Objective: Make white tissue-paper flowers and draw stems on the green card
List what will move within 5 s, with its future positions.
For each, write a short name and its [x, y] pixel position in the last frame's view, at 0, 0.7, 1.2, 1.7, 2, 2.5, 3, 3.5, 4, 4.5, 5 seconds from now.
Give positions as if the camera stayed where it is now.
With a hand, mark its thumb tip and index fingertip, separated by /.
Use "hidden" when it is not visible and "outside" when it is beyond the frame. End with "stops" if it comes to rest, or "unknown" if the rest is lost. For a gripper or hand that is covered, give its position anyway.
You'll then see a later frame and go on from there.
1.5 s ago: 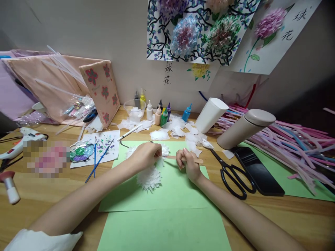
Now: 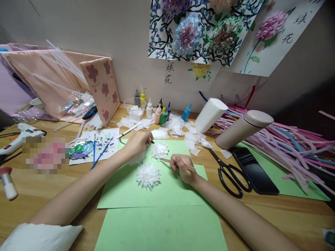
wooden craft stick: [177, 165] [175, 165] [174, 163] [182, 164] [190, 151] [184, 147] [189, 147] [184, 152] stops
small white tissue piece: hidden hidden hidden hidden hidden hidden [162, 135] [167, 149] [168, 148] [167, 151] [168, 147]
left hand: [147, 144]/[152, 141] [147, 144]/[152, 143] [147, 144]/[151, 144] [148, 143]/[152, 145] [147, 144]/[153, 144] [146, 141]/[157, 139] [159, 134]/[160, 133] [168, 145]/[167, 139] [168, 148]/[166, 148] [166, 150]/[162, 152] [168, 146]/[167, 149]
right hand: [175, 155]/[175, 170] [173, 158]/[174, 171] [170, 155]/[172, 169] [181, 155]/[178, 170] [191, 141]/[186, 156] [191, 136]/[184, 150] [182, 140]/[178, 142] [170, 153]/[177, 154] [171, 150]/[177, 153] [171, 154]/[177, 155] [171, 150]/[173, 147]

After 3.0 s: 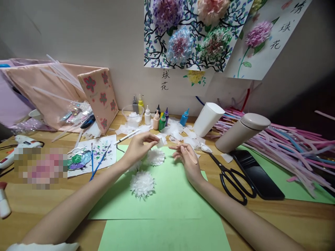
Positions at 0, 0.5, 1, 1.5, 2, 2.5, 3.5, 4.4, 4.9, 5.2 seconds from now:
wooden craft stick: [188, 154] [184, 159] [181, 161] [183, 162] [183, 159] [181, 160] [179, 163] [179, 161] stops
small white tissue piece: [161, 142] [166, 156] [168, 156] [166, 159] [168, 155] [172, 153] [168, 157] stops
left hand: [158, 141]/[159, 141] [167, 152]/[166, 147] [168, 156]/[166, 155] [166, 158]/[162, 160] [167, 154]/[166, 157] [170, 153]/[170, 154] [165, 156]/[164, 158] [169, 160]/[167, 159] [168, 157]/[167, 155] [167, 158]/[168, 159]
right hand: [181, 147]/[178, 149] [169, 161]/[177, 162] [171, 158]/[177, 160] [170, 162]/[177, 163] [171, 158]/[173, 155] [170, 156]/[171, 164] [170, 160]/[163, 163] [170, 159]/[170, 168] [170, 159]/[171, 167] [170, 160]/[165, 162]

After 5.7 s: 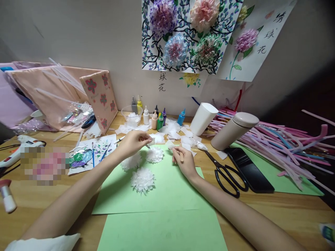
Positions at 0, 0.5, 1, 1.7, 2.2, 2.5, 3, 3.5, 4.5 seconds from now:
wooden craft stick: [180, 155] [182, 154] [170, 169] [172, 161] [171, 171] [170, 168] [168, 168] [169, 167] [180, 148]
small white tissue piece: [151, 142] [148, 148] [146, 145] [154, 166] [152, 165] [152, 162] hidden hidden hidden
left hand: [153, 141]/[152, 142] [148, 145]/[147, 148] [145, 143]/[144, 146] [153, 161]/[154, 162] [152, 157]/[153, 159] [152, 156]/[153, 156] [144, 149]/[145, 150] [144, 149]/[146, 150] [144, 148]/[146, 147]
right hand: [172, 149]/[170, 152] [183, 153]/[169, 150] [171, 163]/[170, 175] [172, 152]/[167, 165] [172, 166]/[169, 177] [170, 165]/[167, 174] [166, 162]/[168, 174] [166, 161]/[168, 173] [173, 151]/[176, 150]

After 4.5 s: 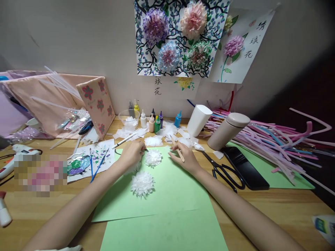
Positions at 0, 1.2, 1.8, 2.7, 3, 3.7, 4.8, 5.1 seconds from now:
wooden craft stick: [178, 150] [172, 158] [175, 161] [171, 173] [170, 172] [171, 170] [177, 161] [178, 161]
small white tissue piece: hidden [160, 164] [157, 168] [151, 163] hidden hidden hidden hidden
left hand: [143, 152]/[145, 151] [158, 164]/[159, 161] [153, 166]/[155, 167] [150, 155]/[148, 157] [139, 156]/[140, 157] [141, 156]/[141, 157] [150, 146]/[153, 145] [152, 143]/[154, 146]
right hand: [171, 154]/[174, 152] [165, 162]/[170, 159] [168, 158]/[168, 162] [170, 170]/[167, 180] [167, 169]/[167, 179] [169, 163]/[169, 176] [176, 152]/[176, 167] [176, 152]/[176, 168]

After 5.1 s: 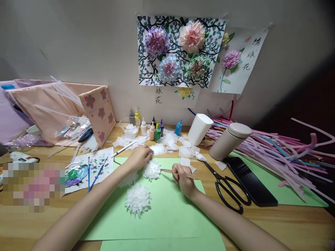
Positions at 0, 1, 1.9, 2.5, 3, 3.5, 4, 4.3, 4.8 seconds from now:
wooden craft stick: [180, 174] [179, 174] [177, 182] [171, 186] [169, 186] stops
left hand: [152, 153]/[154, 155] [144, 147]/[143, 149] [148, 180]/[153, 183] [148, 173]/[150, 175] [136, 167]/[140, 168] stops
right hand: [177, 163]/[177, 180] [179, 166]/[176, 181] [175, 172]/[174, 190] [168, 181]/[169, 194] [166, 181]/[167, 193] [167, 181]/[169, 194] [165, 181]/[168, 194] [165, 182]/[167, 195] [163, 184]/[166, 195]

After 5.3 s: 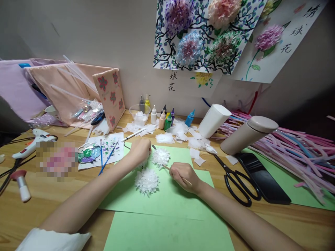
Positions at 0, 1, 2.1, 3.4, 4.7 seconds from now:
wooden craft stick: [177, 175] [178, 176] [180, 176] [199, 156] [188, 168]
small white tissue piece: hidden hidden hidden [172, 138] [167, 179]
left hand: [145, 152]/[148, 153] [146, 152]/[148, 153] [146, 151]/[148, 154] [170, 137]/[170, 138] [168, 170]/[167, 173]
right hand: [173, 170]/[174, 180] [173, 171]/[175, 181] [175, 171]/[176, 181] [193, 146]/[188, 154] [188, 158]/[184, 173]

